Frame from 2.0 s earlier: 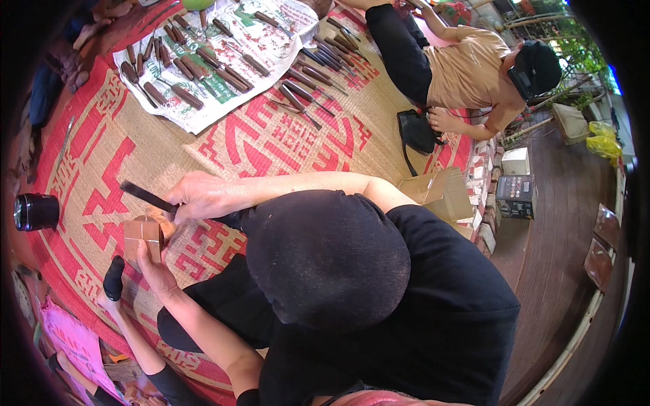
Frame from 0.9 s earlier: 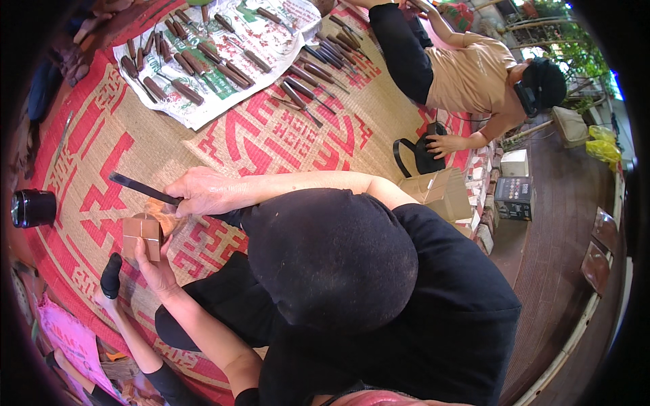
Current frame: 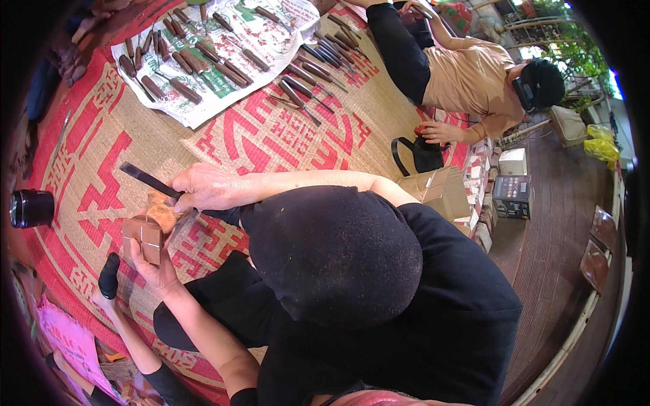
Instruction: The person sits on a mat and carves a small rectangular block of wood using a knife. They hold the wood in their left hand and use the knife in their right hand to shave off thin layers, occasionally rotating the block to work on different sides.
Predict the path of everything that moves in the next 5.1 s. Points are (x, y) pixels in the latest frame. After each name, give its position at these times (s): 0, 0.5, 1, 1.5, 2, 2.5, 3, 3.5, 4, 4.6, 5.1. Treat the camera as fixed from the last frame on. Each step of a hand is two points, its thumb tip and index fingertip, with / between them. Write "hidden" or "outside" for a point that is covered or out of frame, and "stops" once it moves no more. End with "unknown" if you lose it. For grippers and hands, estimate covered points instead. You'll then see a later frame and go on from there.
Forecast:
flat steel carving knife: (152, 182) (159, 183) (208, 110) (166, 142) (177, 152) (167, 166) (172, 154) (166, 163) (160, 163) (158, 167) (149, 178)
wooden carving with square base: (149, 227) (151, 229) (157, 223) (169, 244) (171, 242) (174, 243) stops
left hand: (129, 240)/(131, 219) (131, 238)/(133, 215) (137, 238)/(136, 220) (152, 259)/(153, 234) (156, 260)/(156, 234) (162, 258)/(161, 237) (163, 258)/(162, 235) (165, 258)/(163, 236) (168, 258)/(166, 239) (167, 259)/(167, 244) (164, 258)/(162, 233)
right hand: (182, 209)/(175, 197) (186, 205)/(176, 196) (195, 148)/(197, 143) (176, 178)/(175, 175) (175, 190)/(176, 187) (171, 200)/(173, 199) (169, 192)/(170, 193) (169, 197)/(171, 198) (168, 199)/(169, 197) (165, 207)/(169, 199) (164, 209)/(168, 201)

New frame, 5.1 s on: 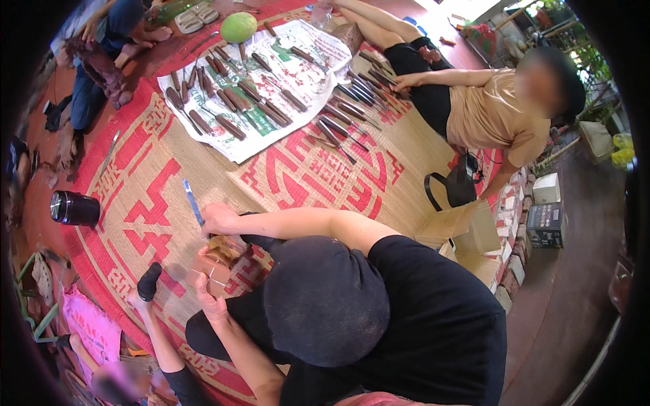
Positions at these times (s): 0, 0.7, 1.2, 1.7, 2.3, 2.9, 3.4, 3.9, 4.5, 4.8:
flat steel carving knife: (194, 205) (189, 211) (194, 197) (195, 203) (206, 193) (214, 192) (214, 188) (210, 199) (216, 197) (218, 191)
left hand: (203, 275)/(203, 254) (202, 275)/(203, 255) (202, 275)/(202, 253) (201, 276)/(201, 253) (205, 272)/(206, 254) (210, 263)/(214, 249) (209, 264)/(214, 251) (203, 271)/(204, 252) (205, 269)/(206, 253) (207, 267)/(211, 251)
right hand: (206, 233)/(210, 226) (203, 238)/(208, 228) (204, 228)/(206, 222) (205, 232)/(208, 226) (212, 221)/(218, 218) (216, 220)/(217, 221) (216, 220)/(216, 221) (213, 227)/(216, 224) (218, 225)/(219, 224) (218, 223)/(218, 224)

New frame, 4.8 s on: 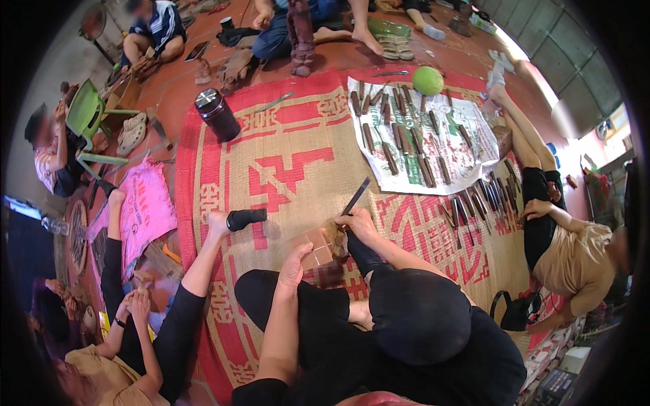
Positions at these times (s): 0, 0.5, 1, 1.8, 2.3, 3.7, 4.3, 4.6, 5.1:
flat steel carving knife: (355, 198) (351, 201) (353, 195) (346, 194) (338, 199) (338, 194) (346, 191) (346, 191) (338, 199)
left hand: (308, 244)/(317, 236) (312, 244)/(322, 234) (310, 245)/(318, 235) (305, 242)/(312, 229) (305, 242)/(310, 228) (307, 243)/(311, 229) (307, 243)/(313, 229) (300, 242)/(302, 234) (307, 242)/(312, 229)

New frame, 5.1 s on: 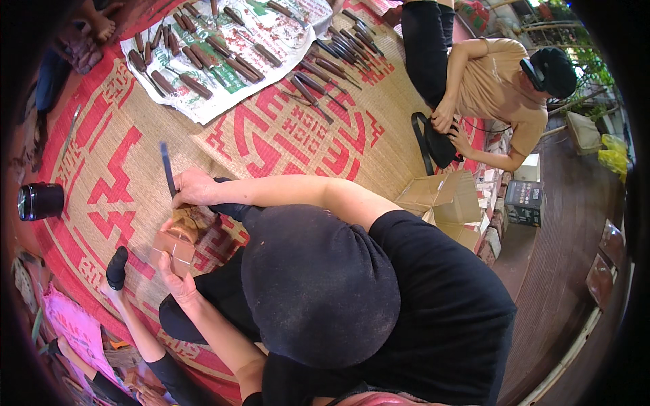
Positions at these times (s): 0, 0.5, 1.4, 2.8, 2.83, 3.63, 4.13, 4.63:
flat steel carving knife: (169, 171) (169, 158) (179, 157) (167, 152) (168, 152) (169, 161) (180, 153) (180, 157)

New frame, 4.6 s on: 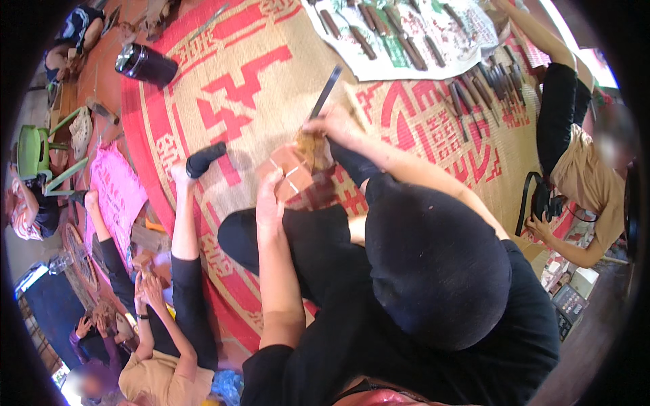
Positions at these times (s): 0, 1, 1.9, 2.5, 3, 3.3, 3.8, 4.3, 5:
flat steel carving knife: (324, 94) (310, 95) (314, 97) (325, 97) (322, 90) (315, 98) (327, 86) (321, 101) (324, 102)

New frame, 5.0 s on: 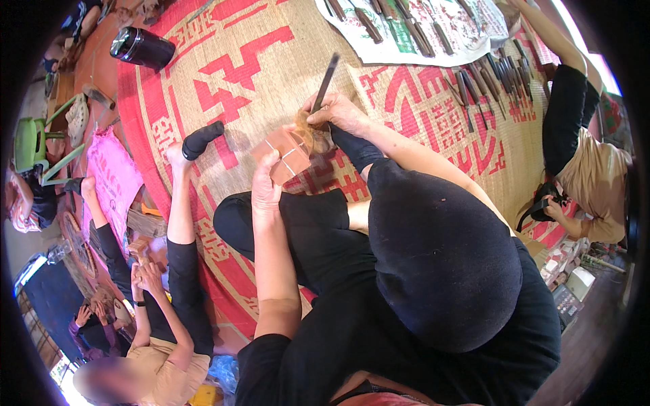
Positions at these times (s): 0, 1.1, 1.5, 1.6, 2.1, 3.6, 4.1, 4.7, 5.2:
flat steel carving knife: (324, 85) (326, 81) (323, 82) (321, 76) (323, 69) (303, 80) (299, 73) (308, 76) (317, 89)
wooden carving with square base: (291, 147) (292, 149) (294, 149) (293, 148) (294, 147) (293, 149) (292, 147) (300, 156) (322, 169)
left hand: (276, 152)/(283, 133) (276, 153)/(285, 132) (279, 153)/(287, 133) (278, 154)/(287, 133) (279, 155)/(286, 133) (280, 154)/(288, 133) (279, 154)/(287, 133) (293, 164)/(297, 136) (336, 188)/(328, 158)

